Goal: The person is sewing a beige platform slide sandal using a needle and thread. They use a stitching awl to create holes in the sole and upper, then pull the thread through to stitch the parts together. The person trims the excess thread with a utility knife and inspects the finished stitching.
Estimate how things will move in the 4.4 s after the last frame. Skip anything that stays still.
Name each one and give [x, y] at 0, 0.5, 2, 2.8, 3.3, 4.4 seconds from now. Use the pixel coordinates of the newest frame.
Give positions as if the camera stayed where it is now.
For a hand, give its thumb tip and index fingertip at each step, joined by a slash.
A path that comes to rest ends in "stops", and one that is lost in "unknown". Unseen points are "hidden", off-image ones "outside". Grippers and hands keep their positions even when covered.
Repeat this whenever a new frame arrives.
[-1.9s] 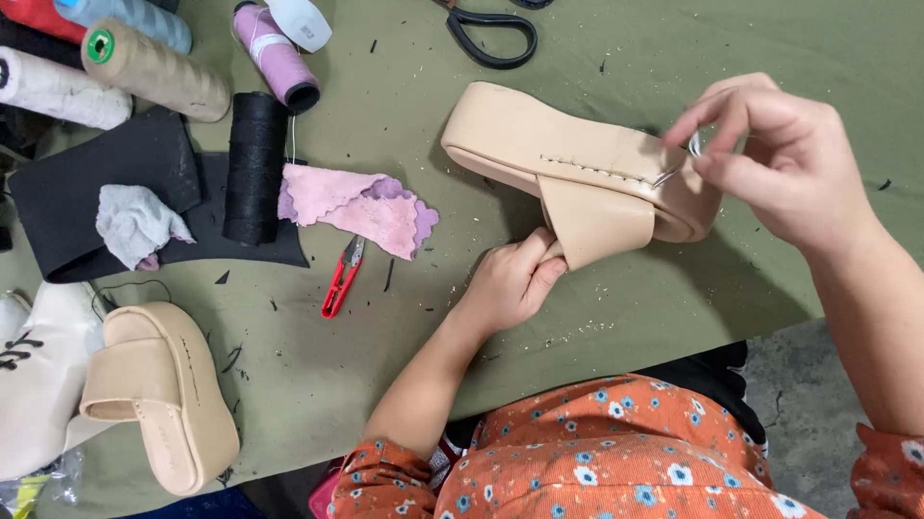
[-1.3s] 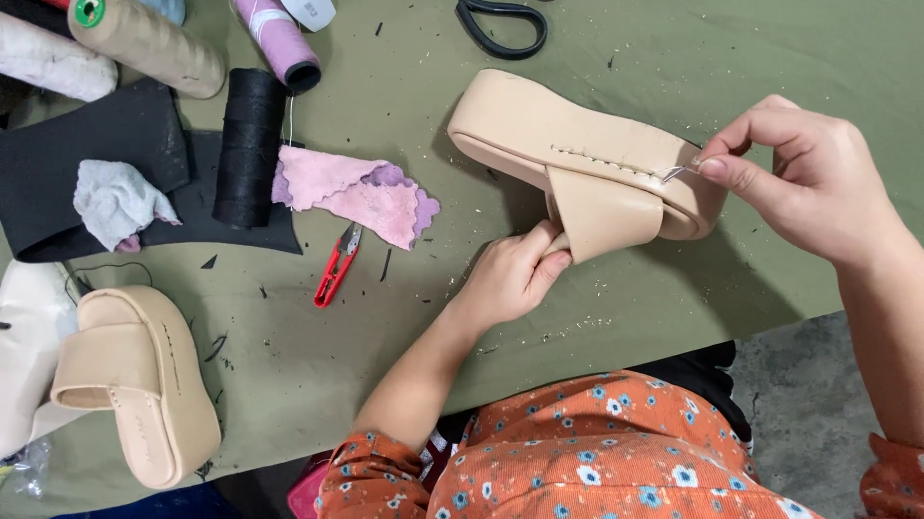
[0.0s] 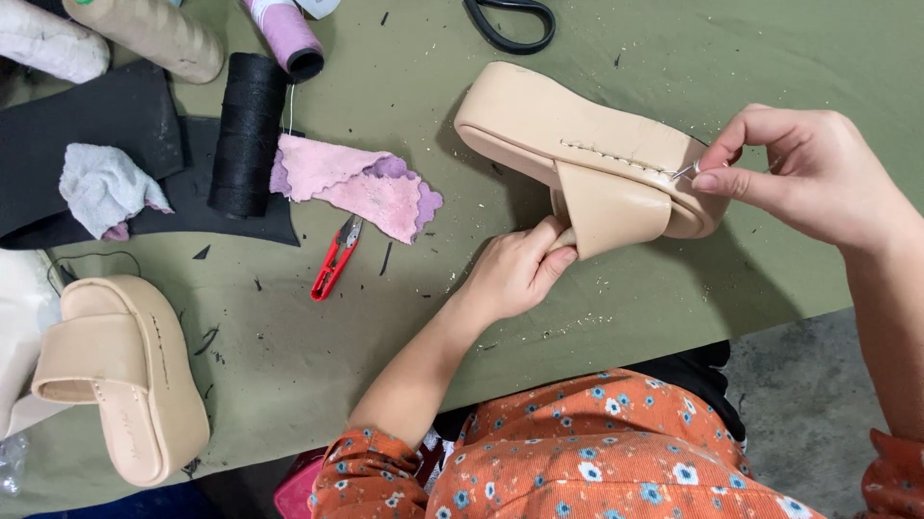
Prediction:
white sewing thread: [692, 169] [682, 168] [663, 167] [654, 165] [674, 163] [666, 171]
right hand: [695, 180]/[708, 180] [695, 172]/[712, 171] [682, 201]/[723, 157] [672, 199]/[715, 181] [710, 165]/[723, 154] [711, 160]/[721, 157]

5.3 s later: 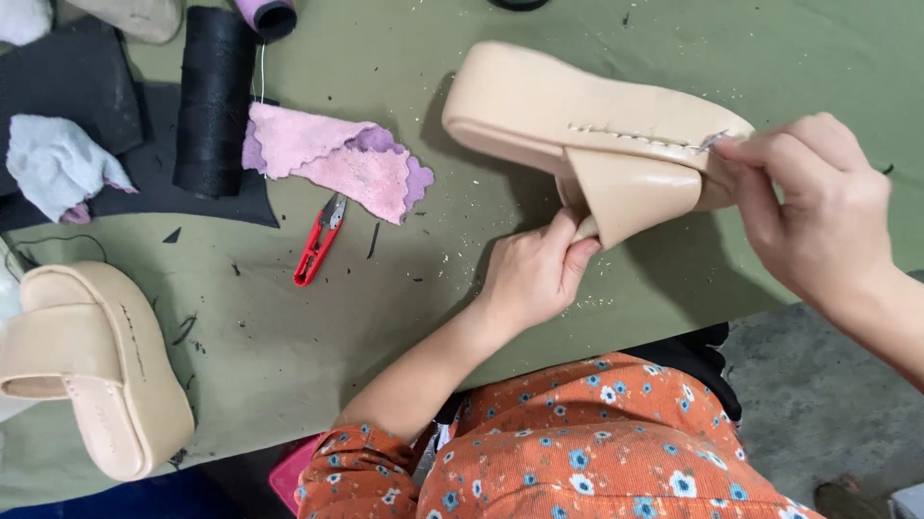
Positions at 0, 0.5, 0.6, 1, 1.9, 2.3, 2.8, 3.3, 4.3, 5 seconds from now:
beige platform slide sandal: [599, 137] [615, 149] [621, 143] [636, 131] [619, 137] [597, 143] [591, 150] [575, 138] [549, 167] [536, 170]
stitching awl with cream handle: [585, 229] [592, 234] [602, 227] [624, 224] [624, 225] [624, 225] [623, 259] [613, 217] [583, 246] [580, 268]
white sewing thread: [715, 141] [692, 88] [692, 88] [692, 88] [692, 88] [692, 88] [692, 88] [692, 88] [692, 88] hidden
left hand: [589, 243]/[572, 230] [601, 247]/[588, 224] [613, 240]/[596, 226] [631, 246]/[615, 183] [652, 197]/[622, 233] [646, 224]/[597, 237] [648, 224]/[624, 235] [632, 231]/[590, 237] [603, 264]/[570, 266] [573, 257]/[601, 277]
right hand: [746, 149]/[731, 152] [722, 194]/[730, 154] [736, 168]/[747, 134] [737, 115]/[762, 100] [729, 98]/[734, 90] [714, 111]/[725, 100] [706, 109]/[724, 108] [707, 99]/[707, 87] [648, 111]/[653, 101] [642, 117]/[645, 106]

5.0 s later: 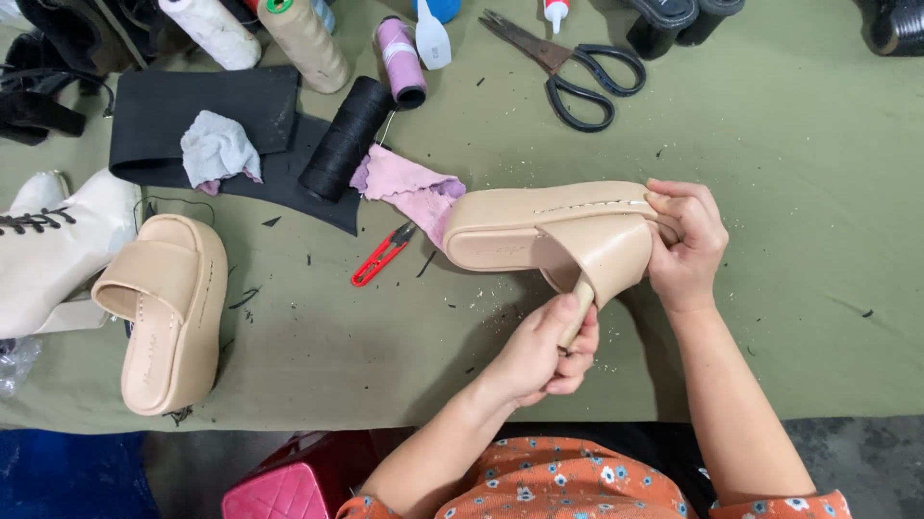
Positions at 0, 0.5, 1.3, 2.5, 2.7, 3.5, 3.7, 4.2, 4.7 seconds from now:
beige platform slide sandal: [560, 231] [558, 234] [548, 232] [558, 185] [540, 200] [537, 201] [549, 203] [525, 198] [514, 200]
stitching awl with cream handle: [579, 303] [569, 307] [568, 307] [563, 291] [544, 283] [536, 229] [526, 227] [513, 216] [519, 209]
white sewing thread: hidden hidden hidden [634, 209] [606, 214] [575, 195] [567, 192] [616, 198] [608, 216]
left hand: [575, 291]/[594, 315] [561, 296]/[583, 320] [562, 307]/[579, 334] [547, 329]/[519, 308] [526, 308]/[505, 291] [531, 256]/[505, 248] [514, 249]/[499, 241] [499, 226]/[487, 233] [508, 221]/[494, 227]
right hand: [644, 209]/[646, 200] [638, 213]/[644, 203] [631, 213]/[628, 192] [692, 158]/[696, 134] [653, 191]/[678, 153] [662, 204]/[667, 197] [681, 211]/[671, 199] [669, 239]/[666, 223] [667, 233]/[664, 222]

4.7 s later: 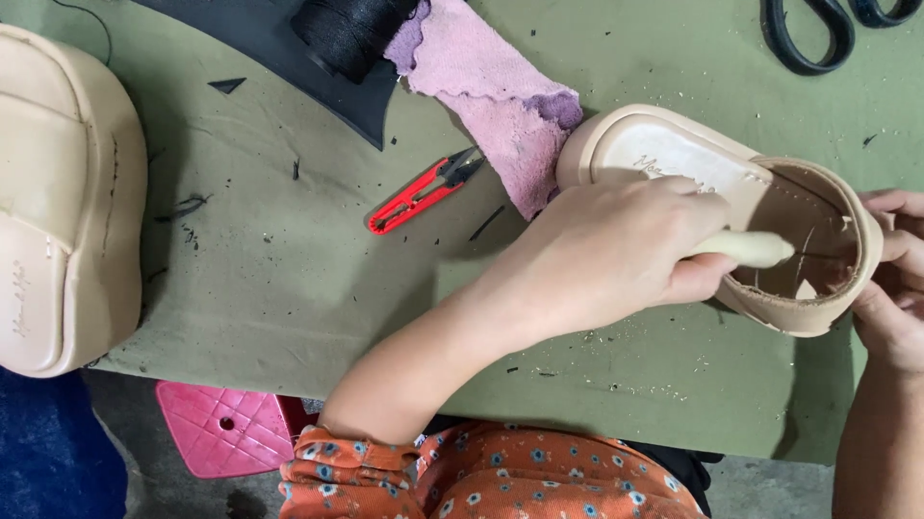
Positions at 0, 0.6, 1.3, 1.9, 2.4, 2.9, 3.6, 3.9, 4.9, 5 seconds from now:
stitching awl with cream handle: [751, 249] [734, 244] [720, 221] [562, 65] [567, 88] [629, 132] [584, 64] [550, 72] [577, 106] [583, 90]
white sewing thread: [808, 248] [818, 247] [808, 250] [812, 256] [819, 264] [825, 272] [864, 266] [806, 271] [761, 275] [773, 262]
left hand: [716, 260]/[676, 253] [700, 248]/[655, 255] [689, 227]/[630, 230] [490, 68]/[497, 103] [529, 91]/[512, 135] [619, 152]/[588, 162] [566, 102]/[517, 107] [545, 101]/[525, 94] [556, 137]/[540, 126] [583, 101]/[561, 102]
right hand: [853, 279]/[847, 256] [840, 270]/[846, 271] [815, 290]/[802, 276] [899, 297]/[887, 301] unknown

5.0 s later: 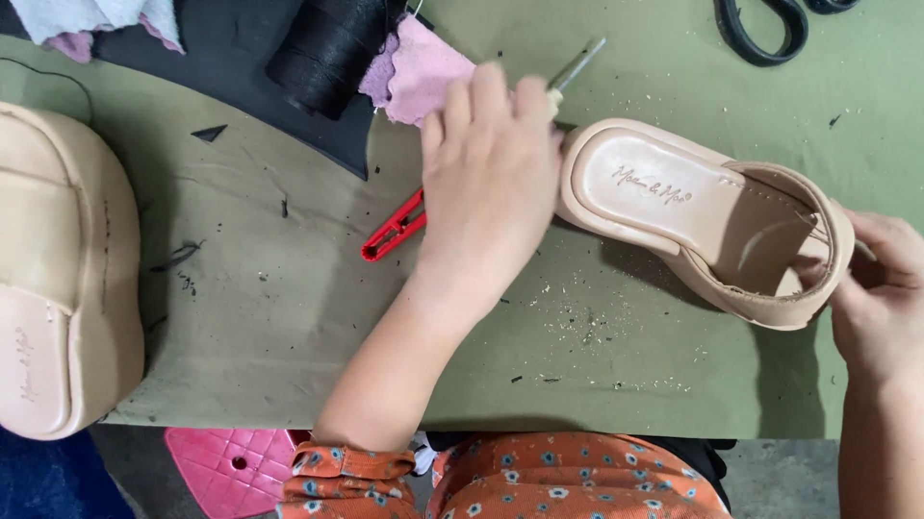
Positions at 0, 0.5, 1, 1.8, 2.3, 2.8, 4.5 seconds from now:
beige platform slide sandal: [706, 221] [693, 227] [660, 212] [741, 265] [830, 290] [875, 263] outside
stitching awl with cream handle: [550, 101] [524, 127] stops
white sewing thread: [756, 245] [863, 237] [866, 247] [872, 264] outside outside hidden
left hand: [549, 113]/[528, 116] [686, 189]/[658, 123] [678, 181]/[649, 127] [679, 188]/[679, 139] [692, 134]/[705, 95] [731, 218]/[723, 139] unknown
right hand: [805, 263]/[829, 215] [877, 246]/[874, 250] [894, 240]/[891, 242] outside outside unknown

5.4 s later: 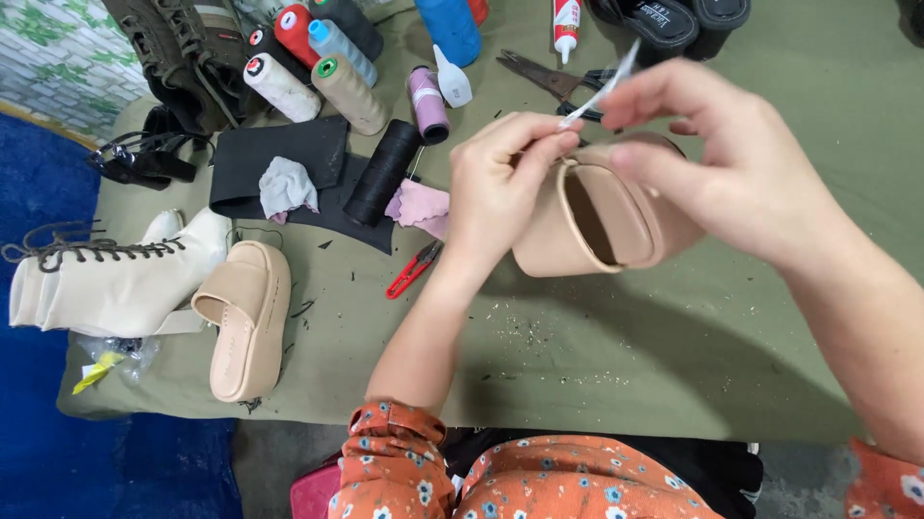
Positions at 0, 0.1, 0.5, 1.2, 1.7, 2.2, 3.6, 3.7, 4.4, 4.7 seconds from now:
beige platform slide sandal: [601, 211] [597, 204] [604, 212] [617, 262] [561, 211] [532, 208] [522, 230] [521, 229] [536, 231] [531, 243]
white sewing thread: [592, 101] [582, 117] [614, 112] [682, 169] [546, 84] [497, 111] [487, 137] [486, 135] [477, 160] [486, 144]
left hand: [565, 133]/[577, 134] [556, 132]/[568, 127] [578, 119]/[592, 112] [667, 136]/[691, 141] [527, 119]/[522, 76] [482, 122]/[487, 132] [481, 176]/[481, 180] [478, 175]/[479, 180] [445, 133]/[463, 141] [471, 95]/[488, 107]
right hand: [614, 152]/[606, 119] [605, 166]/[596, 141] [643, 180]/[638, 145] [619, 208]/[612, 210] [542, 138]/[546, 146] [498, 139]/[505, 146] [499, 142]/[512, 154] [498, 142]/[512, 154] [498, 159]/[496, 172] [507, 172]/[496, 188]

